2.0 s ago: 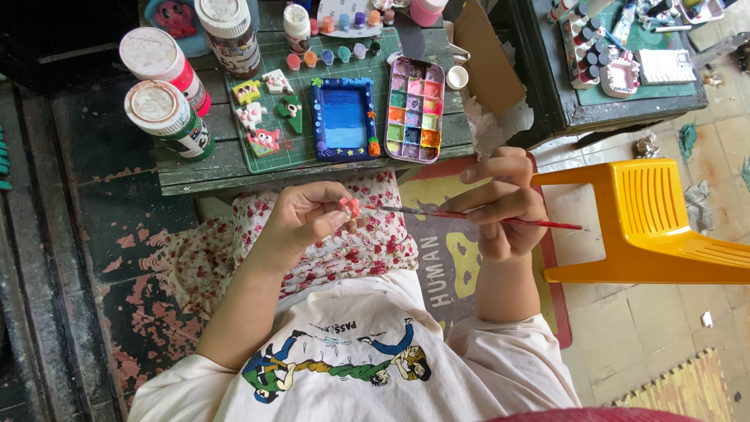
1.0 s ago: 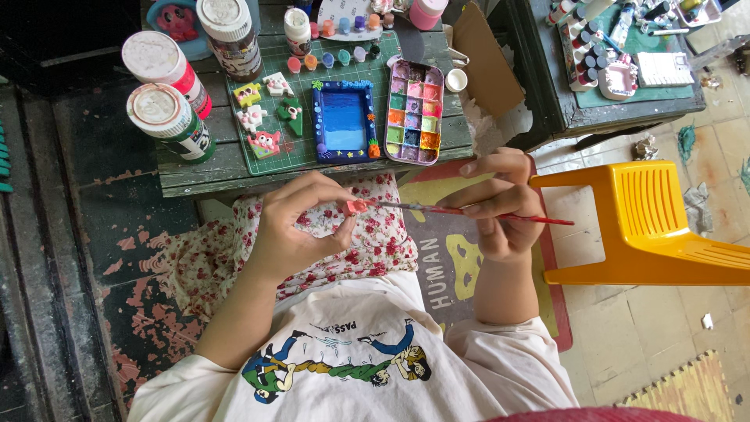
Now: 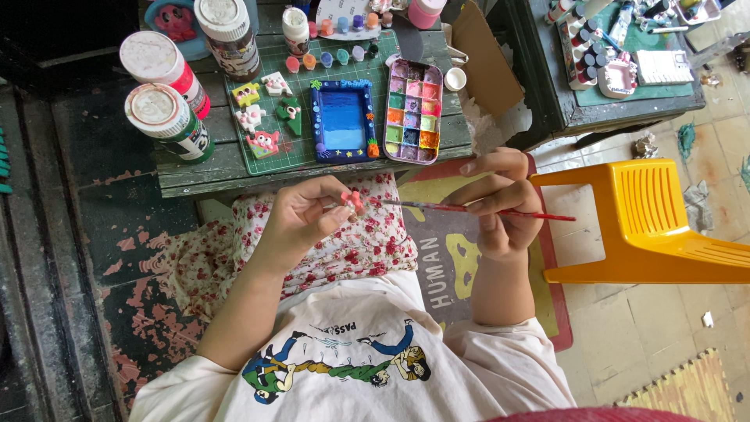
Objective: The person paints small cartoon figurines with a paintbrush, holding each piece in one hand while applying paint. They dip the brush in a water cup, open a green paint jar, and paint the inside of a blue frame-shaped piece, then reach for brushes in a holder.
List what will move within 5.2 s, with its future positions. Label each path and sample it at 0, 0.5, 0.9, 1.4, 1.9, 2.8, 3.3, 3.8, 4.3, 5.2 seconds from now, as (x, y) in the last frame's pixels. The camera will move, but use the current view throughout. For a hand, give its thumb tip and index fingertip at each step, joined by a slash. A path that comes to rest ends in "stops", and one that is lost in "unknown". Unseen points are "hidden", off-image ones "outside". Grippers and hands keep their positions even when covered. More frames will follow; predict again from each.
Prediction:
thin red-handled paintbrush: (473, 210) (463, 207) (457, 237) (430, 229) (436, 212) (412, 212) (388, 214) (441, 208) (421, 214) (431, 226)
small coral-pink cartoon figurine: (353, 202) (346, 195) (337, 179) (336, 182) (323, 175) (330, 161) (338, 159) (323, 165) (317, 161) (332, 172)
left hand: (343, 203)/(348, 196) (334, 197)/(347, 189) (327, 188)/(333, 178) (323, 189)/(331, 179) (320, 194)/(331, 184) (318, 173)/(324, 158) (318, 175)/(322, 158) (300, 165)/(311, 152) (313, 173)/(324, 165) (317, 179)/(328, 169)
right hand: (484, 205)/(479, 203) (476, 202)/(474, 200) (470, 242)/(471, 235) (439, 228)/(441, 227) (458, 211)/(455, 207) (438, 246)/(430, 233) (403, 229)/(403, 223) (469, 215)/(458, 206) (427, 217)/(427, 213) (438, 223)/(436, 225)

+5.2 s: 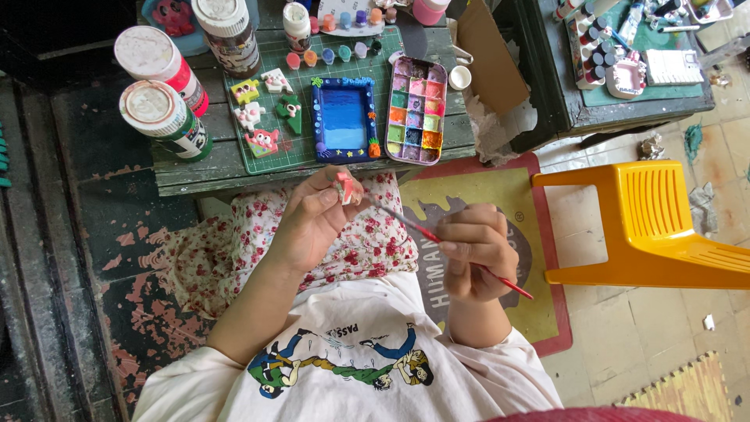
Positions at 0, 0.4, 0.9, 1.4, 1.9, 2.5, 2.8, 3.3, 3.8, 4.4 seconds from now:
thin red-handled paintbrush: (446, 246) (440, 253) (443, 254) (442, 244) (441, 247) (433, 245) (429, 245) (432, 247) (433, 240) (461, 186)
small coral-pink cartoon figurine: (348, 188) (348, 190) (348, 186) (348, 184) (345, 180) (339, 173) (338, 174) (337, 176) (342, 178) (351, 184)
left hand: (334, 195)/(344, 185) (333, 197)/(344, 189) (333, 194)/(343, 183) (334, 193)/(345, 180) (334, 187)/(339, 174) (336, 186)/(336, 172) (333, 185)/(332, 170) (329, 185)/(331, 169) (325, 186)/(336, 173) (346, 197)/(345, 179)
right hand: (453, 243)/(451, 245) (445, 258)/(443, 256) (448, 256)/(446, 253) (450, 248)/(450, 245) (442, 237)/(440, 240) (441, 251)/(440, 251) (437, 249)/(438, 247) (437, 246)/(438, 244) (439, 236)/(438, 237) (461, 212)/(446, 203)

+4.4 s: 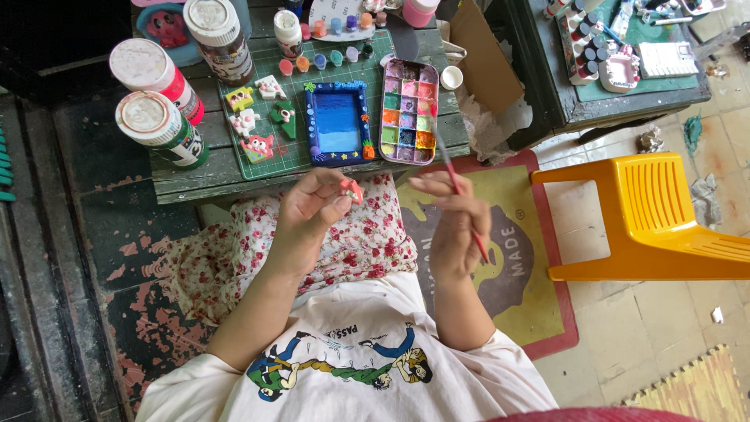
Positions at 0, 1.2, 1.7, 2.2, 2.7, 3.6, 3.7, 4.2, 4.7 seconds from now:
thin red-handled paintbrush: (458, 190) (434, 179) (498, 117) (469, 94) (464, 90) (441, 209) (444, 219) (449, 221) (442, 222)
small coral-pink cartoon figurine: (352, 190) (357, 197) (319, 162) (337, 146) (335, 146) (346, 172) stops
left hand: (347, 203)/(346, 185) (356, 211)/(356, 195) (316, 168)/(322, 159) (328, 149)/(335, 145) (329, 149)/(337, 145) (335, 175)/(346, 168) (332, 180)/(345, 170) (333, 187)/(345, 175) (333, 183)/(339, 169)
right hand: (459, 215)/(444, 206) (401, 207)/(426, 203) (509, 140)/(509, 128) (469, 96)/(467, 94) (462, 89)/(461, 92) (455, 212)/(454, 211) (457, 217)/(453, 216) (457, 223)/(452, 218) (460, 229)/(455, 222)

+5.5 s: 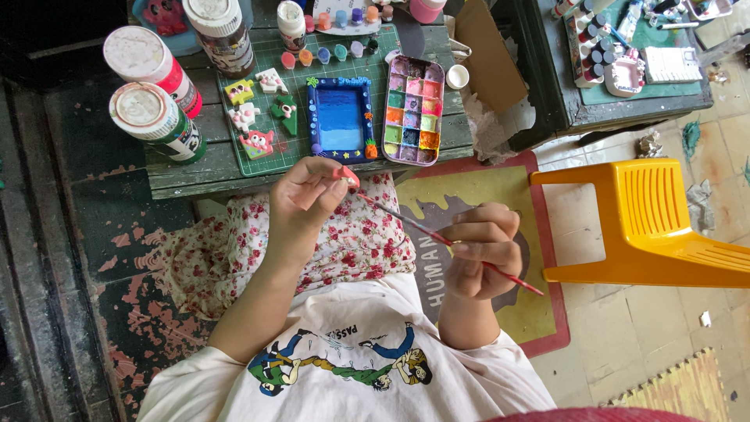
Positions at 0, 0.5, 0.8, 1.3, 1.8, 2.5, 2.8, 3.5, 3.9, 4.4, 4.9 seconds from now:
thin red-handled paintbrush: (446, 241) (438, 247) (435, 249) (471, 249) (433, 250) (431, 253) (433, 251) (469, 242) (459, 246) (459, 246) (456, 254)
small coral-pink cartoon figurine: (348, 177) (343, 179) (343, 179) (347, 184) (343, 183) (342, 185) (343, 185) (348, 195) stops
left hand: (340, 186)/(340, 175) (341, 188)/(337, 181) (341, 189)/(336, 183) (342, 193)/(338, 185) (341, 194)/(335, 187) (344, 196)/(334, 189) (344, 196)/(336, 189) (348, 204)/(346, 195) stops
right hand: (468, 251)/(465, 245) (449, 255)/(445, 249) (449, 259)/(447, 252) (485, 258)/(481, 250) (449, 264)/(445, 255) (446, 262)/(442, 255) (448, 260)/(445, 253) (491, 260)/(481, 244) (477, 259)/(470, 250) (477, 258)/(469, 249) (468, 266)/(465, 257)

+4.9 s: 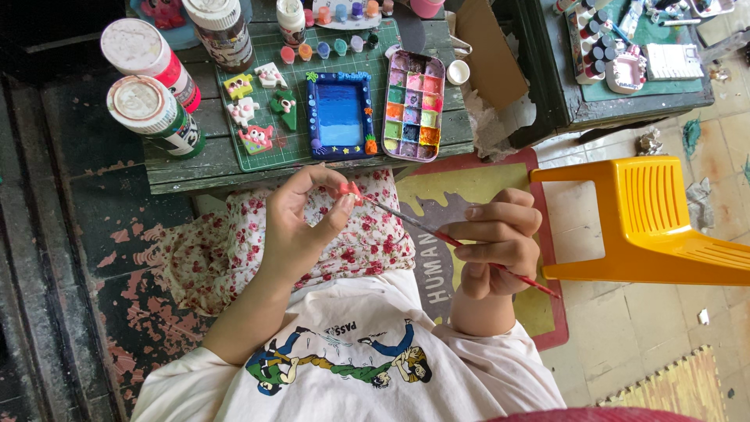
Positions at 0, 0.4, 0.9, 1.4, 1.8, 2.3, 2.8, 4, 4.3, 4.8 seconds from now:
thin red-handled paintbrush: (457, 245) (456, 246) (454, 242) (460, 191) (462, 174) (421, 181) (422, 169) (415, 158) (417, 155) (430, 154)
small coral-pink cartoon figurine: (349, 192) (350, 192) (345, 188) (356, 187) (349, 194) (351, 201) (352, 200) (295, 153) (299, 149) (304, 152)
left hand: (350, 201)/(347, 189) (351, 203)/(348, 191) (346, 200)/(343, 189) (353, 197)/(350, 187) (351, 204)/(349, 195) (350, 205)/(350, 194) (347, 202)/(357, 189) (300, 155)/(277, 130) (298, 161)/(275, 132) (303, 169)/(301, 143)
right hand: (470, 257)/(466, 249) (467, 258)/(462, 253) (470, 251)/(465, 248) (473, 207)/(441, 194) (482, 207)/(455, 196) (347, 219)/(402, 214) (347, 213)/(400, 210) (369, 185)/(398, 183) (369, 181)/(401, 179) (383, 174)/(413, 182)

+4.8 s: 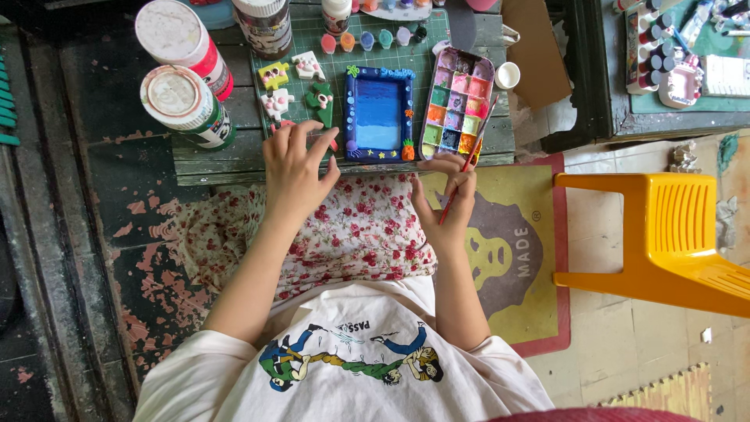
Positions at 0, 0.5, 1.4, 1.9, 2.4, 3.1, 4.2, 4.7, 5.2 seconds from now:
thin red-handled paintbrush: (468, 162) (469, 166) (384, 124) (350, 107) (343, 102) (338, 104) (343, 100) stops
left hand: (330, 161)/(331, 134) (317, 174)/(310, 145) (326, 180)/(315, 158) (337, 185)/(317, 173) stops
right hand: (415, 177)/(447, 189) (418, 182)/(448, 195) (404, 123)/(396, 122) (346, 116)/(347, 113) (340, 113)/(338, 112) (339, 114)/(338, 111) (345, 110)/(343, 106) stops

